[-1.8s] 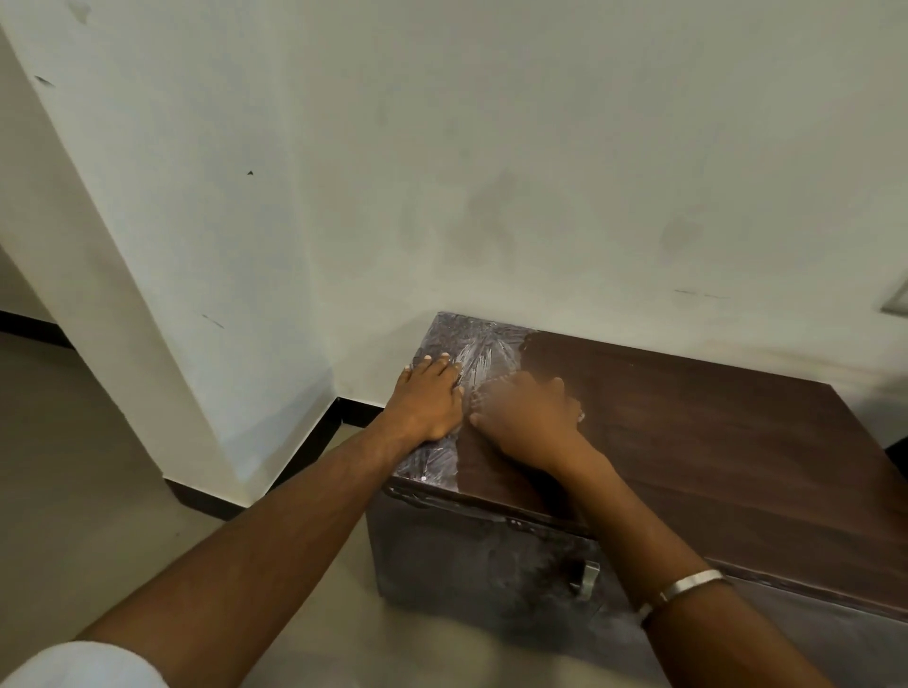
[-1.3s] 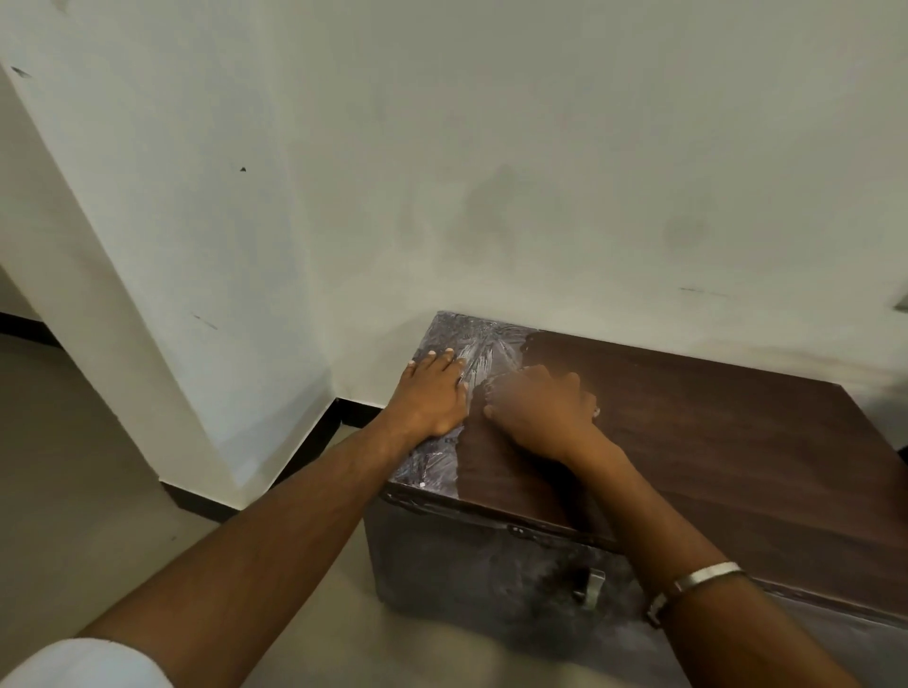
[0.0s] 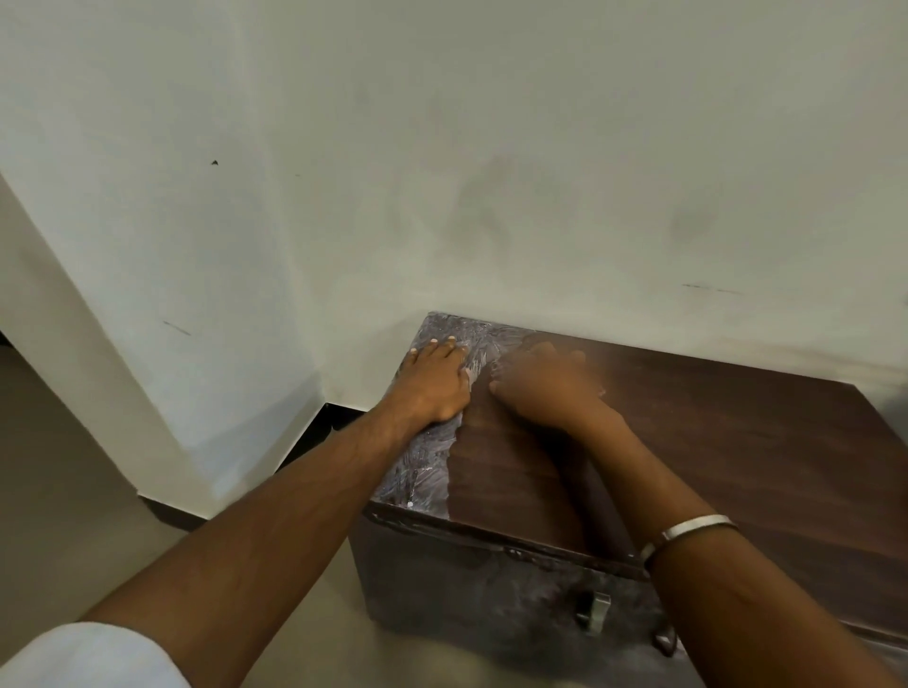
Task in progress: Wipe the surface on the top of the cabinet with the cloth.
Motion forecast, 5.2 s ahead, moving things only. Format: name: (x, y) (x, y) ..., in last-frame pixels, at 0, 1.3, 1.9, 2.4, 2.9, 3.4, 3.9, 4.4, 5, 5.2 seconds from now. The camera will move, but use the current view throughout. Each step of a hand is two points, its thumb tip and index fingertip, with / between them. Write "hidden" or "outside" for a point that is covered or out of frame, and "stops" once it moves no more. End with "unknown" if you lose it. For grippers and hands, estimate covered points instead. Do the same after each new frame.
checkered cloth: (528, 369) (523, 345) (518, 335) (509, 331) (512, 332) (504, 326) (488, 325) (484, 324) (472, 352) (476, 348)
left hand: (465, 367)/(463, 339) (471, 351)/(469, 327) (476, 343)/(472, 320) (475, 338)/(473, 318) (469, 336)/(468, 316) (455, 343)/(455, 321) (445, 351)/(444, 327) (440, 353)/(440, 330) (434, 360)/(434, 334) (430, 366)/(432, 341)
right hand: (491, 381)/(508, 354) (492, 356)/(511, 332) (490, 346)/(504, 323) (486, 338)/(500, 317) (488, 342)/(502, 321) (478, 337)/(494, 316) (463, 335)/(480, 315) (460, 331)/(479, 309) (453, 359)/(466, 332) (455, 353)/(474, 328)

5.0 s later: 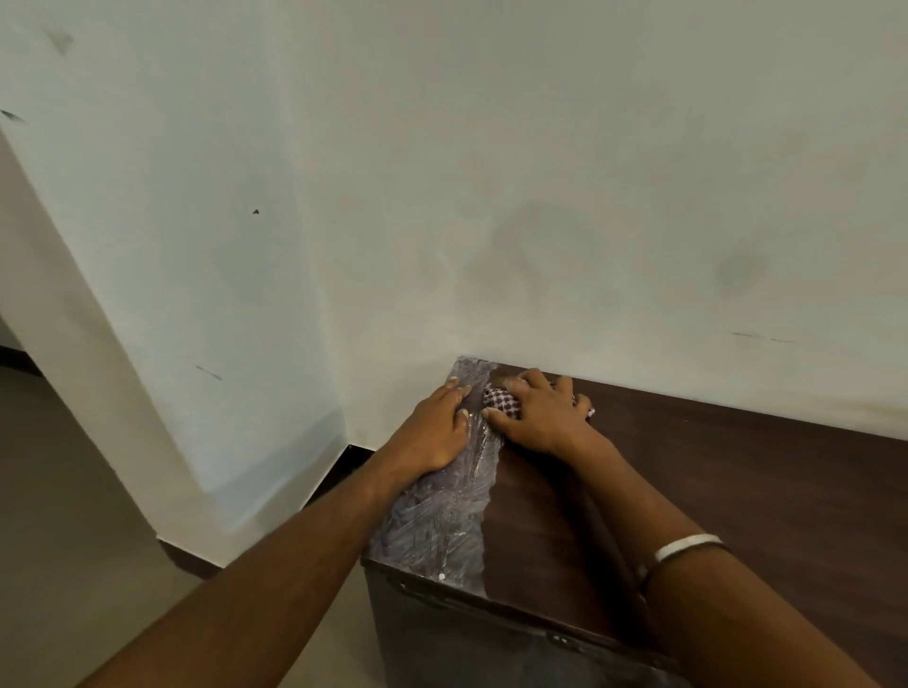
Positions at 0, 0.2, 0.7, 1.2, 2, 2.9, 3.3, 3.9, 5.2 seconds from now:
checkered cloth: (505, 400) (509, 395) (505, 411) (501, 439) (491, 466) (478, 508) (472, 524) (456, 523) (395, 512)
left hand: (465, 408)/(465, 380) (462, 415)/(464, 387) (458, 425)/(458, 396) (452, 435)/(453, 404) (438, 456)/(440, 421) (423, 479)/(418, 443) (414, 485)/(405, 457) (385, 494)/(405, 510) (379, 507)/(409, 512)
right hand: (486, 407)/(499, 378) (488, 402)/(507, 374) (474, 423)/(488, 392) (468, 461)/(477, 423) (456, 494)/(469, 452) (453, 546)/(467, 491) (446, 564)/(458, 504) (422, 558)/(435, 502) (363, 540)/(375, 490)

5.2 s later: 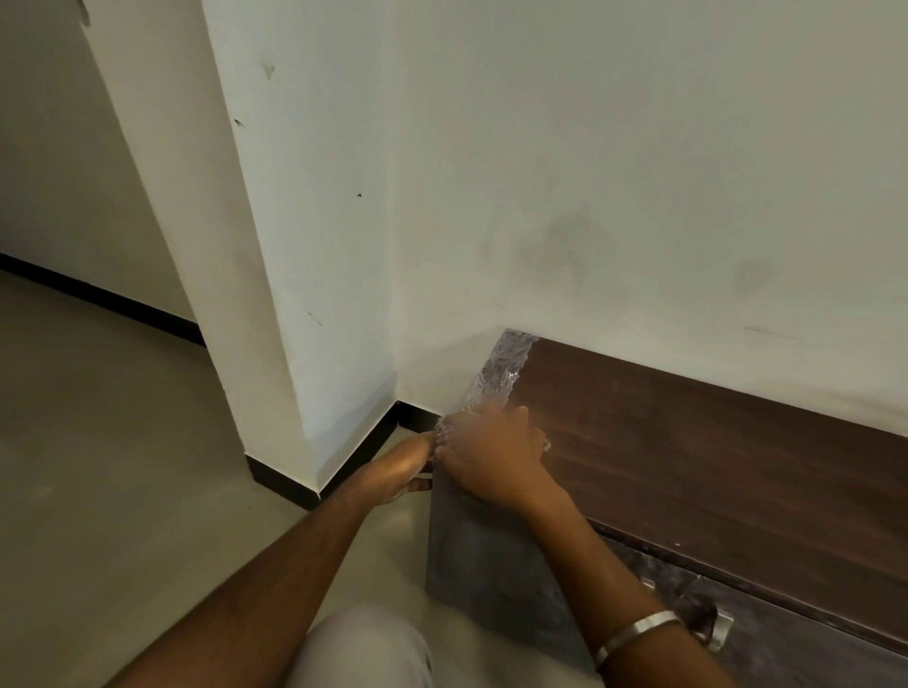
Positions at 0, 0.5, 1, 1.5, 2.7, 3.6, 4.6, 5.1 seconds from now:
checkered cloth: (460, 430) (452, 435) (481, 409) (484, 391) (492, 365) (495, 354) (509, 344) (515, 333)
left hand: (442, 431)/(464, 437) (452, 435)/(466, 436) (456, 424)/(470, 429) (457, 402)/(475, 399) (461, 395)/(479, 389) (472, 381)/(488, 379) (480, 363)/(496, 361) (482, 358)/(499, 358)
right hand: (438, 444)/(444, 414) (435, 459)/(437, 424) (460, 424)/(469, 398) (464, 403)/(476, 378) (481, 376)/(490, 347) (484, 355)/(492, 339) (502, 345)/(508, 331) (506, 336)/(513, 324)

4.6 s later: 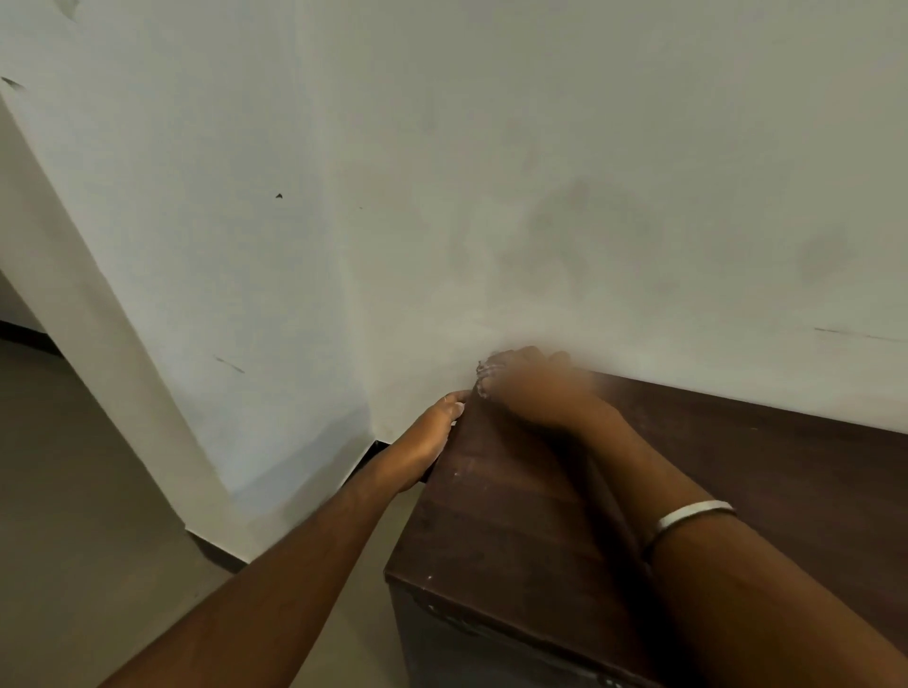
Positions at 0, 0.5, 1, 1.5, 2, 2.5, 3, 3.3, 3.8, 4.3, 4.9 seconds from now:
checkered cloth: (495, 373) (503, 358) (502, 355) (532, 374) (495, 372) (443, 480) (554, 534) (808, 554) (876, 511) (557, 443) outside
left hand: (458, 403)/(480, 397) (460, 396)/(484, 393) (462, 392)/(485, 390) (465, 393)/(489, 382) (458, 396)/(486, 390) (413, 458)/(446, 462) (425, 475)/(447, 505) (435, 463)/(433, 473) (447, 449)/(440, 459) (454, 432)/(449, 442) (545, 433)/(522, 404)
right hand: (485, 377)/(494, 355) (490, 364)/(500, 345) (490, 357)/(501, 337) (517, 377)/(523, 354) (481, 374)/(493, 348) (415, 514)/(429, 460) (525, 570)/(536, 508) (786, 571)/(798, 524) (847, 515)/(867, 485) (544, 459)/(550, 421) outside

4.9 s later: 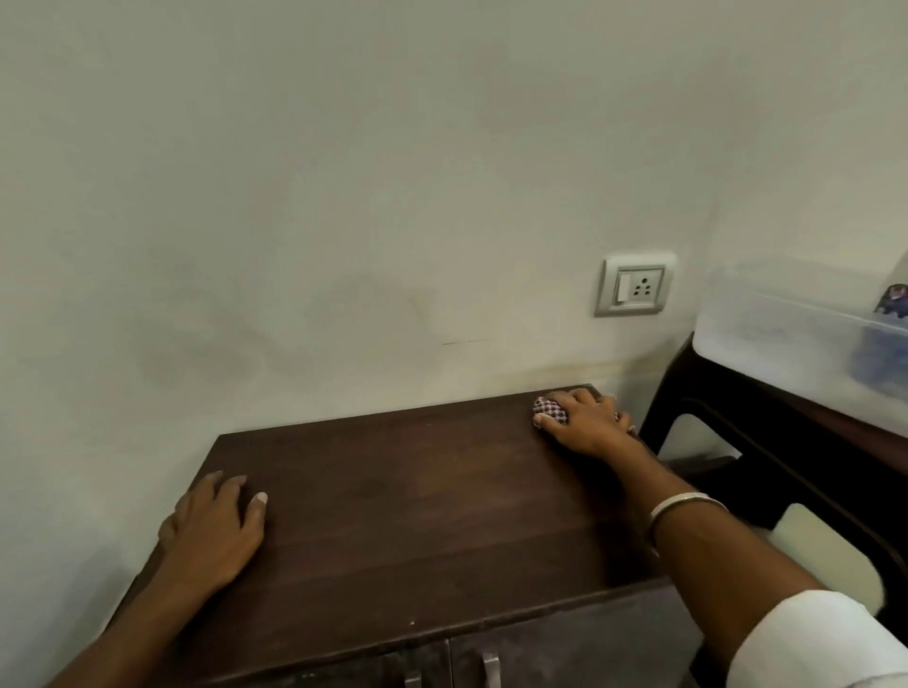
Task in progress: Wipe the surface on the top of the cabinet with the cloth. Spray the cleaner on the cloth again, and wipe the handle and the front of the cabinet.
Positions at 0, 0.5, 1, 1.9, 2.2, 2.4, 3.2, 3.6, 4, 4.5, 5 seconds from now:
checkered cloth: (552, 410) (639, 490) (590, 557) (463, 638) (535, 599) (608, 546) (844, 403) (778, 385) (720, 372) (683, 324) (624, 285)
clear spray bottle with blue trigger: hidden outside outside outside outside outside outside outside outside outside (838, 459)
left hand: (258, 495)/(240, 476) (285, 517)/(265, 492) (328, 554)/(310, 513) (418, 627)/(419, 558) (512, 563)/(494, 511) (640, 545)/(596, 485) (845, 365)/(805, 347) (777, 347)/(744, 334) (721, 344)/(694, 330) (670, 300)/(656, 283) (603, 260)/(605, 248)
right hand: (535, 416)/(550, 394) (620, 501)/(630, 471) (572, 565)/(578, 528) (430, 686)/(453, 591) (545, 521)/(502, 534) (630, 459)/(568, 478) outside outside outside outside (765, 242)/(760, 298)

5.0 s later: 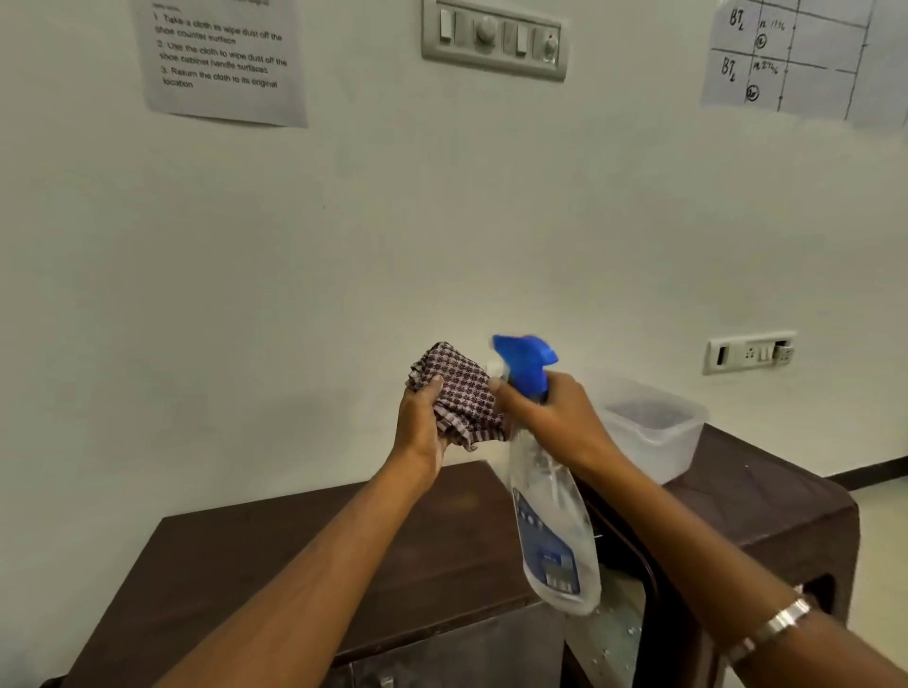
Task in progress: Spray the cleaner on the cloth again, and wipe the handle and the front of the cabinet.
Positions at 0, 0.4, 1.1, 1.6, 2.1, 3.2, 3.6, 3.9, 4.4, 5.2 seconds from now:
checkered cloth: (458, 394) (431, 388) (416, 396) (405, 396) (412, 407) (522, 385) (537, 404) (531, 416) (526, 424) (476, 465)
clear spray bottle with blue trigger: (546, 489) (525, 520) (525, 521) (518, 534) (529, 525) (602, 291) (629, 325) (633, 356) (643, 376) (636, 385)
left hand: (442, 381)/(450, 372) (416, 378)/(424, 369) (398, 385)/(400, 373) (384, 386)/(388, 374) (392, 394)/(395, 384) (503, 369)/(502, 359) (521, 388)/(520, 380) (514, 399)/(516, 389) (509, 405)/(509, 396) (459, 436)/(457, 425)
right hand: (493, 382)/(504, 406) (462, 419)/(469, 438) (467, 416)/(475, 436) (453, 444)/(464, 460) (472, 428)/(476, 445) (587, 224)/(602, 216) (610, 266)/(628, 256) (612, 303)/(630, 297) (625, 333)/(653, 328) (490, 419)/(474, 432)

